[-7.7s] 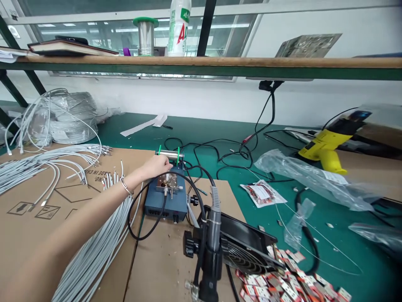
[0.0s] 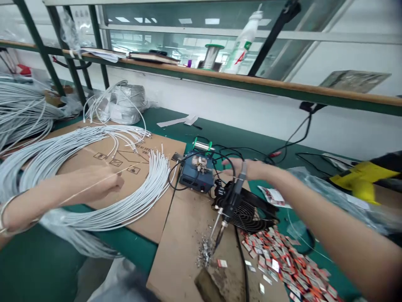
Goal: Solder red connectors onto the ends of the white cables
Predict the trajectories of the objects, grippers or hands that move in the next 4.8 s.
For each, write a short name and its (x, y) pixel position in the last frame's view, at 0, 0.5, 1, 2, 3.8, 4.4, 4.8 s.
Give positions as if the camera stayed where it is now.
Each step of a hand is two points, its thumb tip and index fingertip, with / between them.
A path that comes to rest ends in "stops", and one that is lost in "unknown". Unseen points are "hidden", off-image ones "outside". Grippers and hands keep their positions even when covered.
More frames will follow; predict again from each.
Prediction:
thin silver solder wire: hidden hidden hidden (152, 220) (163, 231) (163, 233) (162, 237)

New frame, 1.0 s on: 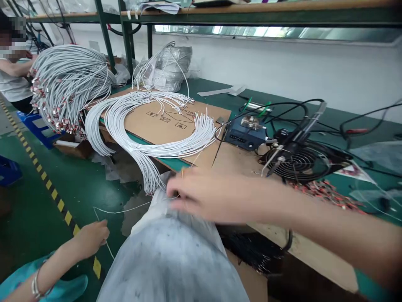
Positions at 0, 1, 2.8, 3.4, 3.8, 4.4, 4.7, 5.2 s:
thin silver solder wire: hidden (209, 151) (221, 158) (223, 157) (221, 160) (222, 159) (222, 159) (219, 156)
right hand: (175, 211)/(180, 210) (225, 178)/(219, 169) unknown

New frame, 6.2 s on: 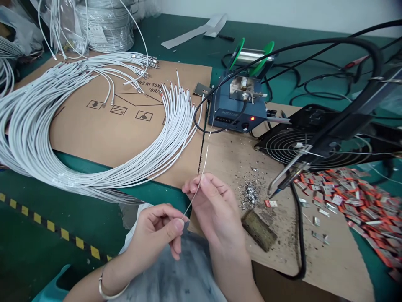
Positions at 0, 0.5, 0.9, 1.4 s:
left hand: (184, 219)/(186, 224) (182, 227)/(186, 225) (179, 225)/(181, 227) (177, 226)/(176, 231)
right hand: (201, 176)/(195, 188) (200, 176)/(194, 185) (203, 176)/(194, 182) (196, 181)/(190, 180)

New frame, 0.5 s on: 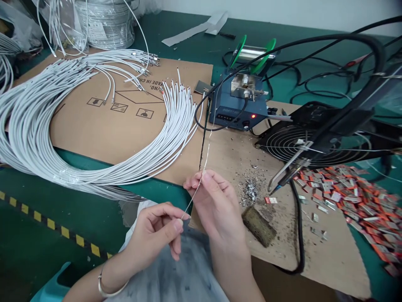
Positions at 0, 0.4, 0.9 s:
left hand: (184, 222)/(188, 221) (181, 221)/(183, 223) (179, 221)/(177, 227)

